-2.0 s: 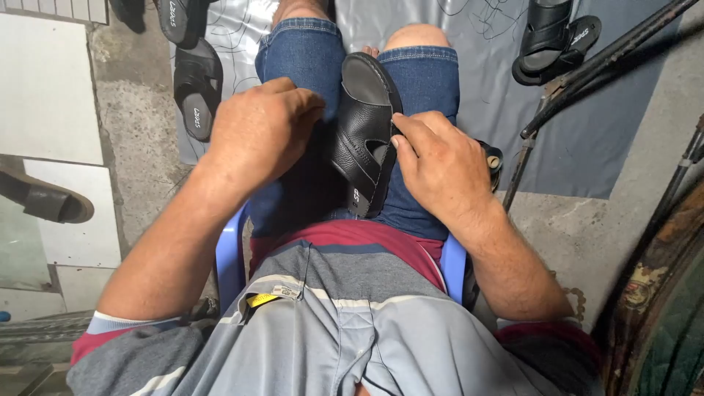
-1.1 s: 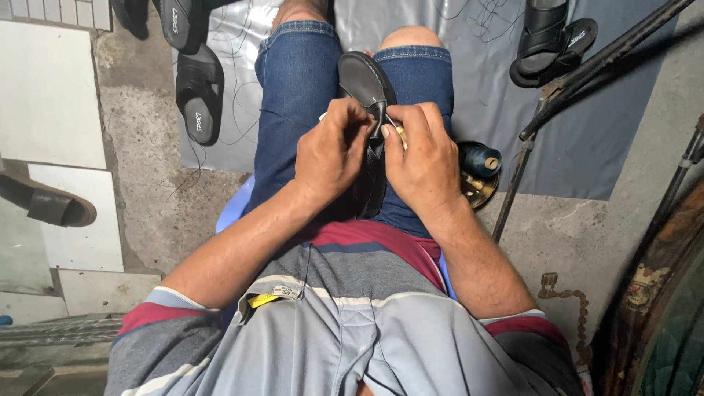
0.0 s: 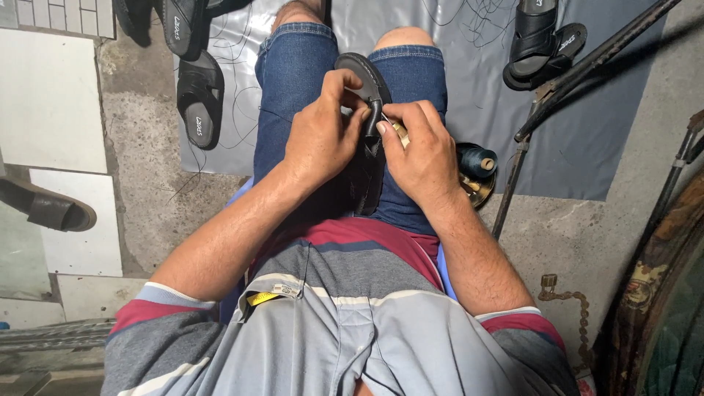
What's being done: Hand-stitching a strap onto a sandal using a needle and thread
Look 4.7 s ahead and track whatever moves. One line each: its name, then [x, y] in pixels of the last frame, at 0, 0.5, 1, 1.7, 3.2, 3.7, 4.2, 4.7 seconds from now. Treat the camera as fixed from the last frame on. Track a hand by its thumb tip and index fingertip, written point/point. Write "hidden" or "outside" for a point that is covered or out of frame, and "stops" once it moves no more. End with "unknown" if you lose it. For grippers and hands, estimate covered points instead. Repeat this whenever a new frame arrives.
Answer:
brass-handled stitching awl: [398, 131] [399, 128] [402, 128] [401, 130] [397, 126] [398, 126] [382, 124] hidden
black stitching thread: hidden hidden hidden hidden [353, 94] [371, 100] [391, 106] [411, 112]
left hand: [362, 111]/[355, 89] [363, 114]/[355, 91] [364, 112]/[351, 96] [352, 107]/[340, 97] [348, 101]/[334, 95] [347, 111]/[345, 100] [340, 119]/[384, 93] [355, 116]/[377, 92]
right hand: [385, 125]/[386, 112] [386, 120]/[388, 111] [386, 119]/[389, 112] [385, 126]/[388, 105] [383, 125]/[384, 107] [381, 124]/[384, 109] [385, 130]/[378, 113] [459, 129]/[439, 95]

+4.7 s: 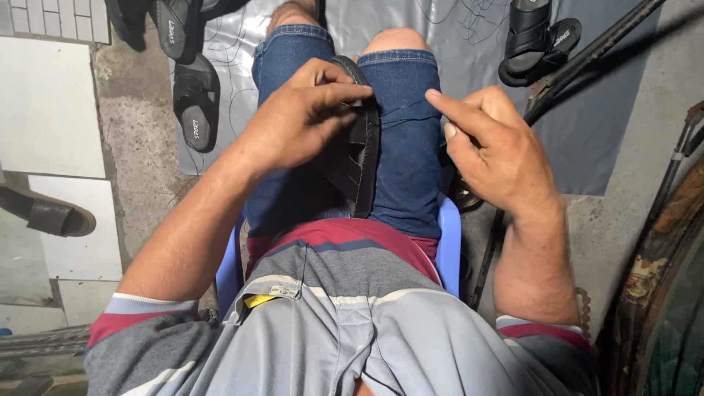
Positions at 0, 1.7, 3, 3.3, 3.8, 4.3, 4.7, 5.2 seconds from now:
black leather sandal: [356, 137] [362, 137] [348, 122] stops
brass-handled stitching awl: hidden [651, 86] [416, 124] [428, 134] [400, 123] [369, 112] [368, 112] hidden
black stitching thread: [405, 112] hidden [374, 114] [386, 129] [401, 124] hidden hidden hidden
left hand: [349, 117]/[370, 93] [351, 148]/[356, 124] [318, 90]/[345, 86] [271, 78]/[287, 74] [325, 124]/[313, 82] [369, 144]/[336, 114] [372, 142]/[337, 114] [373, 137]/[351, 84]
right hand: [453, 128]/[432, 95] [641, 49]/[636, 37] [385, 113]/[382, 110] [401, 135]/[398, 129] [440, 126]/[422, 106] [400, 108]/[371, 104] [402, 109]/[369, 104] [407, 109]/[375, 106]

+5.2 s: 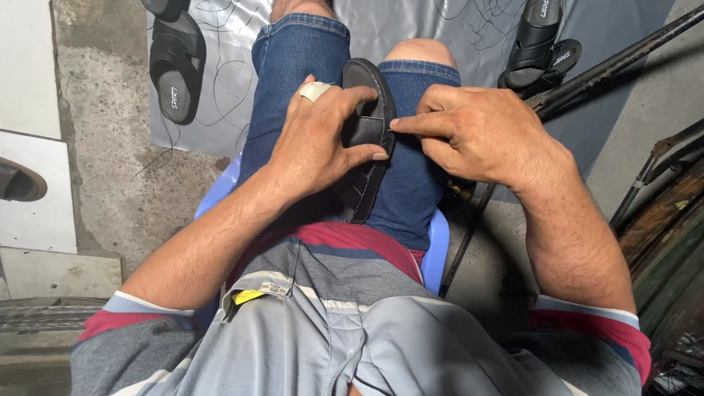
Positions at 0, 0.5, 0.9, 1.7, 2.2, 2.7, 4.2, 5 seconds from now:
black leather sandal: [366, 141] [368, 139] [366, 135] [364, 141] [369, 140] [372, 138] [368, 148] [373, 155]
brass-handled stitching awl: hidden hidden hidden hidden hidden [404, 142] hidden [447, 150]
black stitching thread: hidden hidden hidden hidden hidden hidden [427, 126] [400, 145]
left hand: [386, 156]/[371, 96] [386, 154]/[377, 93] [387, 152]/[379, 91] [340, 129]/[342, 126] [364, 130]/[376, 119] [371, 136]/[360, 135] [354, 137]/[390, 103] [386, 144]/[391, 138]
right hand: [428, 134]/[393, 124] [406, 145]/[395, 125] [408, 130]/[392, 119] [399, 140]/[394, 133] [399, 140]/[395, 129] [393, 134]/[393, 120] [491, 151]/[465, 114] [417, 142]/[412, 149]

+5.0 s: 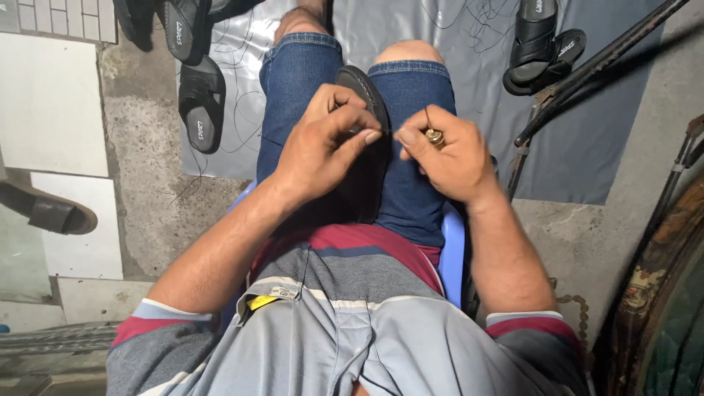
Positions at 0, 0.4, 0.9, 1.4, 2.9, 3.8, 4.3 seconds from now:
black leather sandal: [365, 147] [362, 141] [362, 145] [355, 142] [343, 125] [340, 133] [347, 131]
brass-handled stitching awl: [433, 134] [419, 149] [485, 138] [419, 125] [377, 168] [409, 161] [446, 137]
black stitching thread: [388, 134] [383, 156] [419, 126] [383, 122] hidden hidden [395, 143]
left hand: [374, 134]/[377, 128] [371, 158]/[371, 154] [345, 139]/[348, 97] [277, 65]/[308, 86] [348, 158]/[334, 143] [284, 104]/[284, 104] [347, 181]/[343, 124]
right hand: [404, 130]/[402, 138] [397, 156]/[395, 148] [451, 119]/[466, 88] [396, 115]/[392, 114] [358, 164]/[368, 140] [389, 158]/[386, 155] [429, 131]/[425, 110]

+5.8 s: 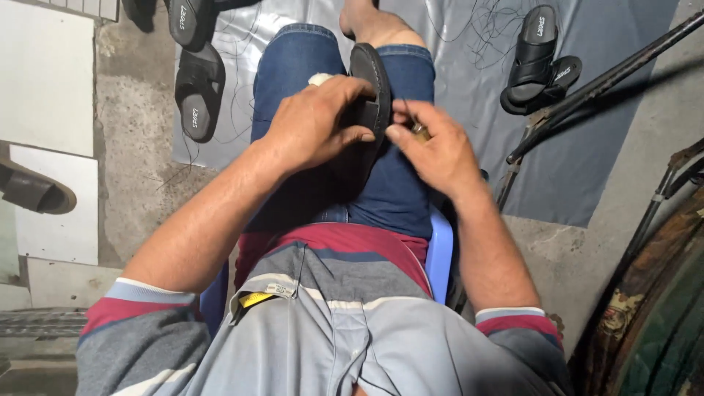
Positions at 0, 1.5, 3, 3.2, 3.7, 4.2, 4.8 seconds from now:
black leather sandal: [366, 114] [373, 96] [371, 101] [371, 103] [370, 106] [365, 113] [364, 101]
brass-handled stitching awl: [418, 129] hidden [401, 124] [401, 124] [404, 129] [416, 125] [432, 120]
left hand: [373, 136]/[369, 92] [389, 126]/[367, 96] [366, 97]/[355, 82] [365, 99]/[356, 87] [361, 107]/[369, 88] [354, 94]/[366, 80] [375, 108]/[378, 99]
right hand: [392, 131]/[394, 105] [407, 112]/[391, 97] [389, 114]/[389, 97] [387, 112]/[388, 97] [390, 114]/[389, 98] [441, 129]/[422, 97] [399, 111]/[396, 111]

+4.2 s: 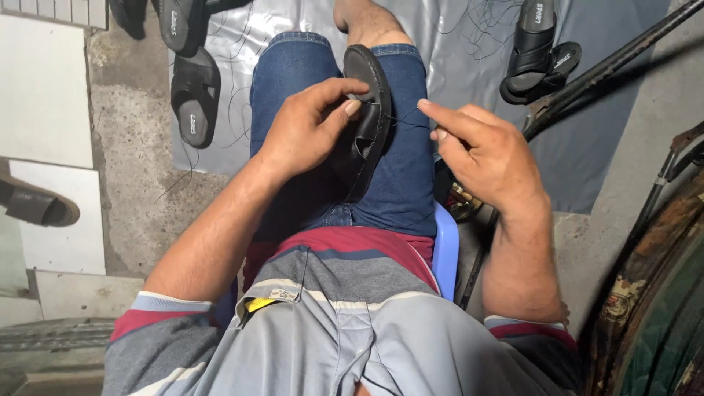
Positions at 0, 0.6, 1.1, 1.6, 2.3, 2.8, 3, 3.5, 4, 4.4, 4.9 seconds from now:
brass-handled stitching awl: [417, 131] [433, 125] [443, 131] [469, 132] [421, 121] [419, 122] [441, 130] [400, 141] [401, 158] [415, 139] [396, 136]
black stitching thread: [407, 118] hidden hidden [413, 118] [387, 113] [382, 111] [394, 121] hidden hidden hidden hidden
left hand: [354, 105]/[365, 90] [376, 119]/[378, 109] [370, 145]/[375, 137] [347, 133]/[348, 96] [346, 108]/[345, 64] [338, 99]/[365, 87] [271, 49]/[283, 54] [361, 144]/[353, 91] [364, 155]/[361, 120] [371, 154]/[372, 103] [371, 153]/[380, 100]
right hand: [443, 135]/[422, 104] [399, 118]/[396, 117] [424, 136]/[420, 133] [459, 111]/[467, 84] [395, 110]/[392, 105] [394, 115]/[392, 113] [414, 123]/[411, 119] [369, 149]/[384, 100] [375, 159]/[385, 121] [422, 151]/[409, 121] [416, 144]/[399, 130]

